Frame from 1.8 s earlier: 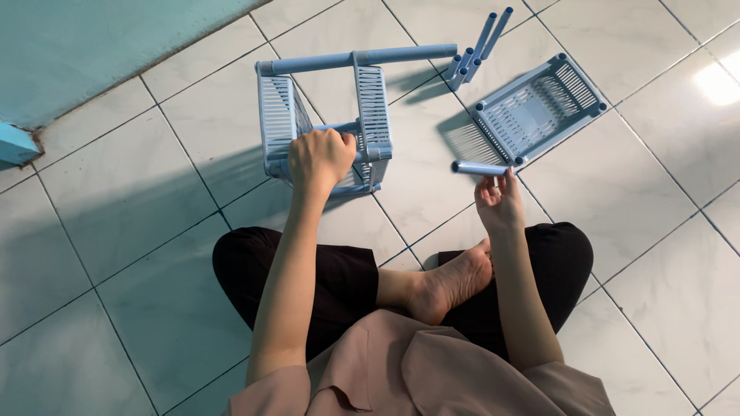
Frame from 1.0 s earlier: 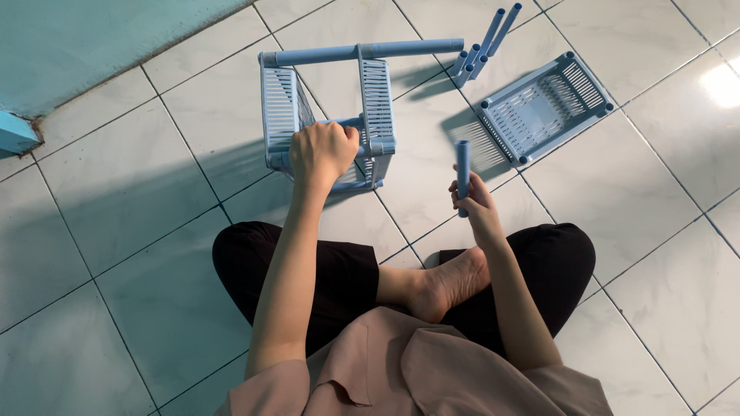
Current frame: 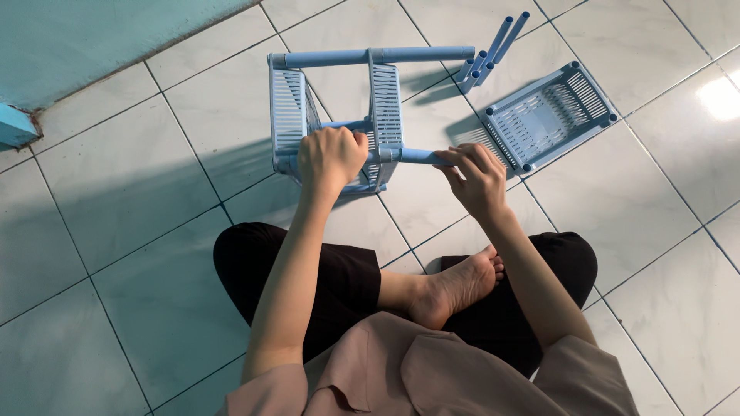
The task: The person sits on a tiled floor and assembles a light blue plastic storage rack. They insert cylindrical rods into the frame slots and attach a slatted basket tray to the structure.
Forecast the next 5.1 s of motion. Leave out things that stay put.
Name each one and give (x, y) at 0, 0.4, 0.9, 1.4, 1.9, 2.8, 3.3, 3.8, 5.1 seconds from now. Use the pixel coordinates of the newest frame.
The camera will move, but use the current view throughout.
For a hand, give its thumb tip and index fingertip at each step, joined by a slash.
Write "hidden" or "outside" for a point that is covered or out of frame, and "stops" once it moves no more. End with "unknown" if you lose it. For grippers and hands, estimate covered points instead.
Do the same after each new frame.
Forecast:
long light blue plastic rod: (442, 158) (438, 155) (436, 155) (438, 160) (442, 158) (398, 41) stops
left hand: (355, 131)/(344, 157) (356, 132)/(346, 161) (356, 132)/(346, 158) (361, 136)/(354, 163) (363, 134)/(356, 159) (366, 117)/(358, 117) (370, 207)/(370, 185) (360, 200)/(360, 181) (378, 198)/(367, 188)
right hand: (436, 162)/(440, 151) (433, 160)/(433, 151) (432, 166)/(428, 150) (433, 166)/(429, 152) (434, 159)/(430, 159) (409, 255)/(404, 244) (403, 251)/(404, 242) (401, 252)/(401, 244) (394, 259)/(393, 248)

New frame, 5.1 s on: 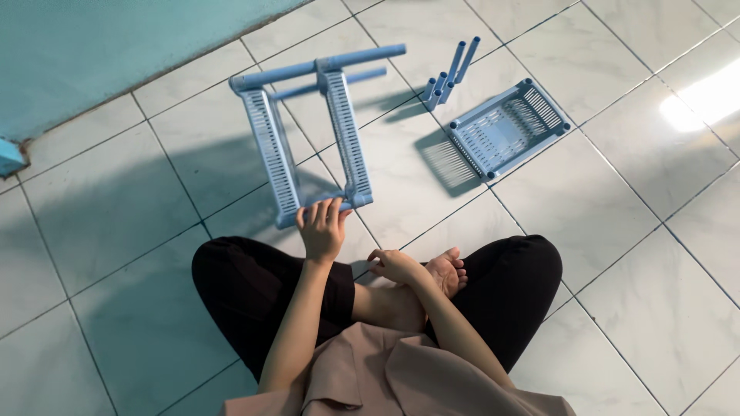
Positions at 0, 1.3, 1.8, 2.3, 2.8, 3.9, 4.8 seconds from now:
long light blue plastic rod: (467, 60) (467, 60) (467, 60) (492, 70) (435, 199) (400, 186) (408, 200)
left hand: (349, 207)/(339, 198) (347, 201)/(337, 193) (346, 218)/(334, 212) (347, 222)/(336, 213) (346, 207)/(338, 198) (354, 208)/(337, 198) (355, 211)/(339, 203)
right hand: (372, 269)/(371, 259) (417, 203)/(415, 192) (479, 58)/(484, 34) (497, 68)/(508, 59) (454, 205)/(461, 198) (382, 198)/(378, 188) (386, 209)/(387, 197)

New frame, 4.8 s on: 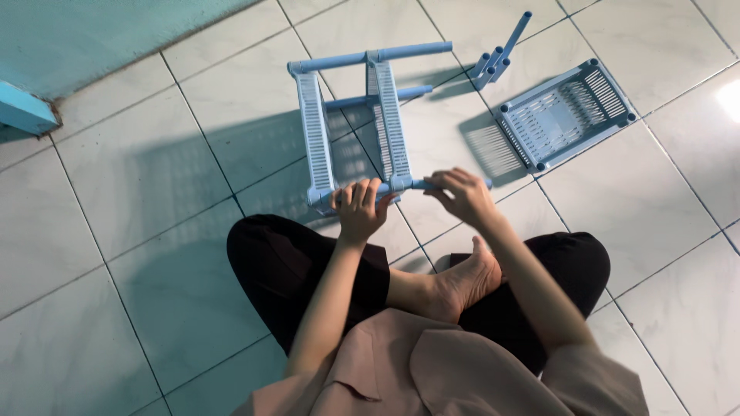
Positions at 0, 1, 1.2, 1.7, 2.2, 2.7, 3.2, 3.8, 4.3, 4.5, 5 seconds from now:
long light blue plastic rod: (451, 184) (475, 189) (468, 191) (452, 183) (448, 190) (443, 183) stops
right hand: (427, 193)/(429, 180) (496, 197)/(491, 199) (490, 193)/(491, 190) (473, 185)/(480, 171) (462, 196)/(468, 183) (450, 189)/(445, 174) (448, 188)/(438, 187) (436, 188)/(434, 175) (439, 179)/(435, 178) (437, 184)/(433, 172) (434, 184)/(433, 175)

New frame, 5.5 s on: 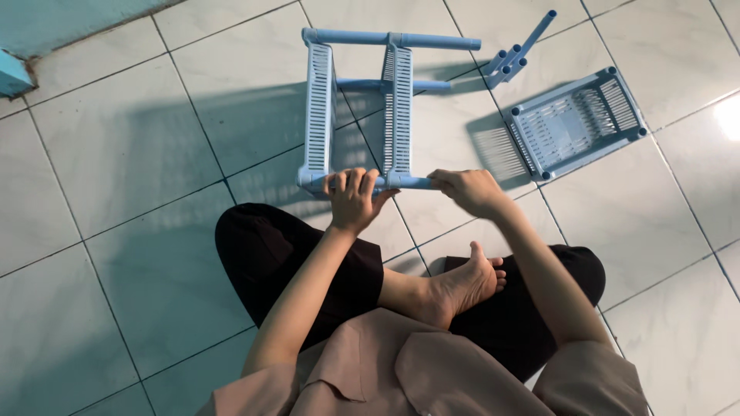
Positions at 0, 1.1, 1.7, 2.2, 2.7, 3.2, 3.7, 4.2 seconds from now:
light blue plastic rack frame: (357, 112) (352, 123) (352, 123) (347, 119) (362, 125) (375, 143) (355, 111) (344, 116)
long light blue plastic rod: (441, 183) (445, 30) stops
left hand: (399, 188)/(374, 173) (401, 225)/(390, 228) (373, 215)/(365, 213) (353, 191)/(353, 184) (376, 203)/(374, 198) (394, 211)/(391, 202) (372, 170)/(372, 159) (360, 150)/(356, 138)
right hand: (439, 183)/(434, 178) (402, 260)/(405, 254) (400, 257)/(403, 253) (398, 255)/(401, 252) stops

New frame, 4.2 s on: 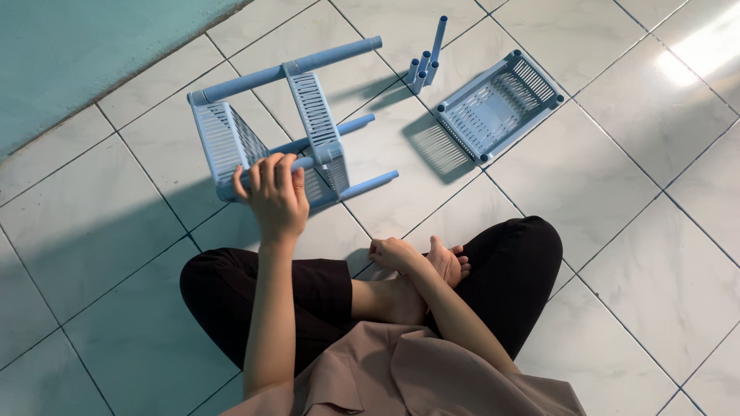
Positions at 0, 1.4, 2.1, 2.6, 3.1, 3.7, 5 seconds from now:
light blue plastic rack frame: (272, 139) (270, 124) (270, 124) (270, 124) (270, 124) (270, 124) (281, 126)
long light blue plastic rod: (438, 39) (438, 39) (443, 31) (466, 54) (452, 200) (391, 170) (374, 137)
left hand: (299, 167)/(294, 158) (393, 213)/(388, 217) (391, 218)/(388, 220) (391, 219)/(387, 223) (390, 215)/(386, 220) (329, 171)/(297, 153) (342, 168)/(297, 169)
right hand: (372, 257)/(374, 255) (418, 201)/(421, 192) (438, 31)/(460, 21) (471, 59)/(477, 60) (467, 203)/(462, 200) (389, 184)/(394, 165) (368, 146)/(371, 138)

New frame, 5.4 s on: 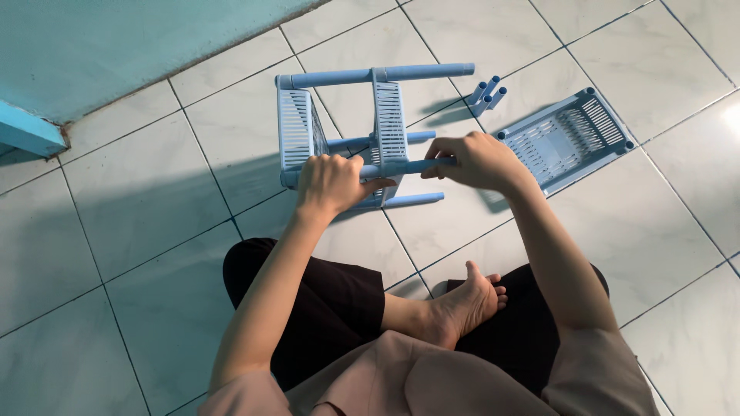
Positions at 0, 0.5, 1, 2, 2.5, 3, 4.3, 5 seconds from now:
long light blue plastic rod: (439, 165) (469, 192) (500, 206) (444, 180) (440, 166) (437, 169) (446, 169) (447, 171)
right hand: (427, 172)/(431, 163) (477, 184)/(468, 172) (502, 208)/(509, 198) (437, 181)/(442, 165) (432, 173)/(427, 158) (426, 174)/(420, 156) (434, 169)/(423, 161) (427, 168)/(421, 158)

